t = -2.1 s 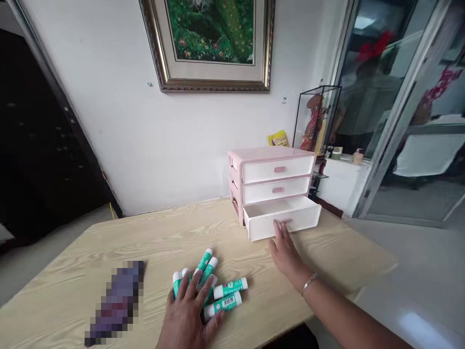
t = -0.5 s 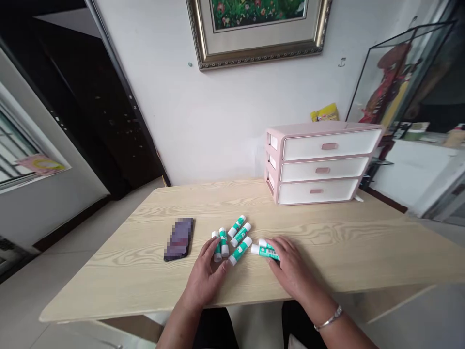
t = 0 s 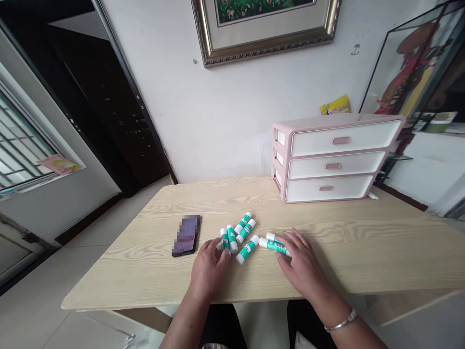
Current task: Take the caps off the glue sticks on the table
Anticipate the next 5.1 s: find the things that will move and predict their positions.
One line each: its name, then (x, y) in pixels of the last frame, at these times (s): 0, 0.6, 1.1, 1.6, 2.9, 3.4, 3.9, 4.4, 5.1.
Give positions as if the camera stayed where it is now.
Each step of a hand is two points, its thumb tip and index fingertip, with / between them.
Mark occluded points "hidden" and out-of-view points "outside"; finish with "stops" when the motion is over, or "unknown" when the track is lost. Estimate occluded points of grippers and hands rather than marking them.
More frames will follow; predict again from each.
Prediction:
green and white glue stick: (225, 240) (221, 245) (253, 310) (245, 322) (226, 232) (222, 236) (218, 241) stops
green and white glue stick: (232, 238) (232, 238) (232, 238) (232, 238) (232, 238) (237, 239) (277, 310) (249, 311) (234, 244)
white glue stick cap: hidden hidden hidden hidden hidden hidden hidden (347, 250) (311, 230)
left hand: (225, 250)/(224, 238) (220, 251)/(216, 238) (254, 320)/(257, 300) (249, 327)/(248, 317) (228, 242)/(238, 238) (232, 246)/(240, 238) (292, 334)/(290, 312) (243, 294)/(247, 292) (232, 250)/(232, 241)
right hand: (281, 252)/(276, 238) (297, 260)/(289, 251) (265, 284)/(261, 298) (306, 255)/(293, 251) (305, 230)/(304, 222) (309, 237)/(302, 229) (280, 281)/(268, 284) (337, 239)/(324, 238) (308, 230)/(304, 223)

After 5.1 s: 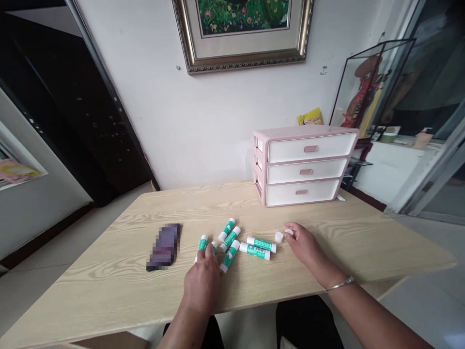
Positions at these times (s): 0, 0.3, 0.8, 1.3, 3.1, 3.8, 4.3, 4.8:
green and white glue stick: (214, 251) (213, 251) (202, 259) stops
green and white glue stick: (229, 257) (229, 257) (235, 250) (230, 258) (227, 262) (220, 260) (214, 270) (214, 270)
green and white glue stick: (255, 251) (255, 251) (255, 251) (255, 251) (255, 251) (255, 251) (252, 256) (252, 296)
white glue stick cap: hidden hidden hidden hidden (297, 227) (285, 228) stops
left hand: (212, 258)/(213, 248) (214, 259)/(214, 249) (234, 262)/(232, 258) (227, 269)/(227, 265) (219, 265)/(224, 256) (219, 268)/(220, 267) (242, 280)/(247, 286) (262, 306)/(260, 301)
right hand: (286, 232)/(283, 225) (285, 236)/(281, 226) (284, 255)/(281, 246) (281, 257)/(278, 251) (296, 226)/(294, 219) (271, 249)/(265, 247) (258, 265)/(257, 264) (260, 286)/(255, 281)

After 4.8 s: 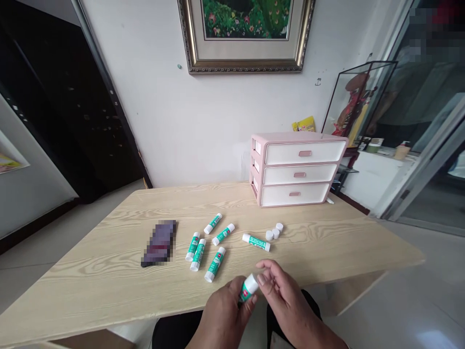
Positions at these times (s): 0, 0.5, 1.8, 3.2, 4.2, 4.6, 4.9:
green and white glue stick: (248, 289) (260, 327) (231, 247) (229, 253) stops
green and white glue stick: (223, 235) (223, 235) (223, 235) (229, 277) (225, 233) stops
green and white glue stick: (213, 223) (213, 223) (213, 223) (213, 223) (213, 223) (203, 212) (213, 212)
white glue stick cap: hidden hidden hidden (283, 239) hidden hidden (269, 233)
left hand: (257, 298)/(255, 294) (276, 348)/(266, 346) (228, 238)/(226, 231) (231, 274)/(230, 265) (226, 230)/(223, 224) (209, 221)/(204, 215) (211, 219)/(211, 219)
right hand: (256, 278)/(251, 275) (274, 293)/(260, 292) (282, 238)/(279, 228) (285, 234)/(280, 232) (259, 232)/(253, 228) (257, 229)/(251, 230) (273, 204)/(274, 190)

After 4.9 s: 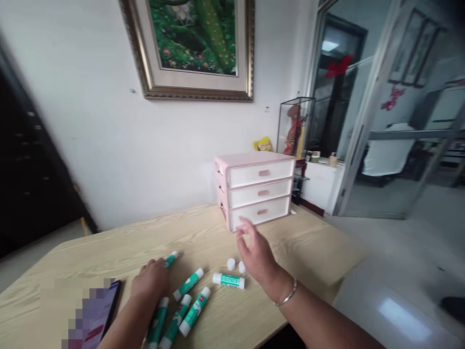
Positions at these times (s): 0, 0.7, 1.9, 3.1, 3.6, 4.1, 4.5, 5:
green and white glue stick: (189, 284) (189, 284) (189, 284) (189, 284) (192, 273) (193, 289) stops
green and white glue stick: (168, 262) (195, 277) (199, 339) (172, 255) (177, 262) (183, 271) (187, 275) (175, 285)
white glue stick cap: hidden hidden hidden (233, 327) (249, 327) (248, 325) (232, 304) (228, 305)
left hand: (174, 263)/(174, 261) (199, 284)/(204, 275) (214, 346)/(212, 317) (183, 260)/(178, 254) (196, 283)/(199, 276) (195, 274)/(194, 264) (197, 282)/(197, 268) (203, 321)/(205, 288)
right hand: (241, 232)/(241, 215) (202, 253)/(200, 258) (227, 286)/(214, 289) (235, 310)/(224, 315) (247, 306)/(240, 313) (246, 304)/(239, 311) (228, 303)/(225, 291) (242, 285)/(234, 275)

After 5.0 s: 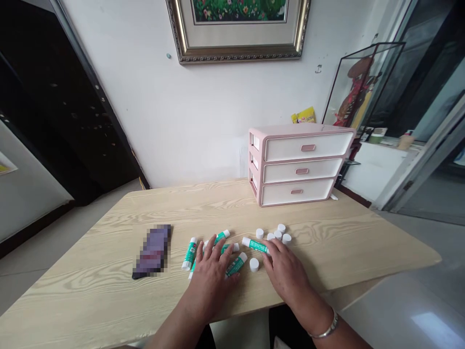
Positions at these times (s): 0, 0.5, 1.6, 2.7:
green and white glue stick: (256, 246) (265, 245) (240, 343) (215, 223)
white glue stick cap: hidden hidden (323, 267) (267, 258)
left hand: (231, 271)/(234, 247) (229, 266)/(231, 247) (249, 339)/(244, 325) (219, 223)/(217, 216)
right hand: (267, 253)/(260, 243) (272, 252)/(267, 242) (309, 255)/(296, 250) (259, 259)/(253, 244)

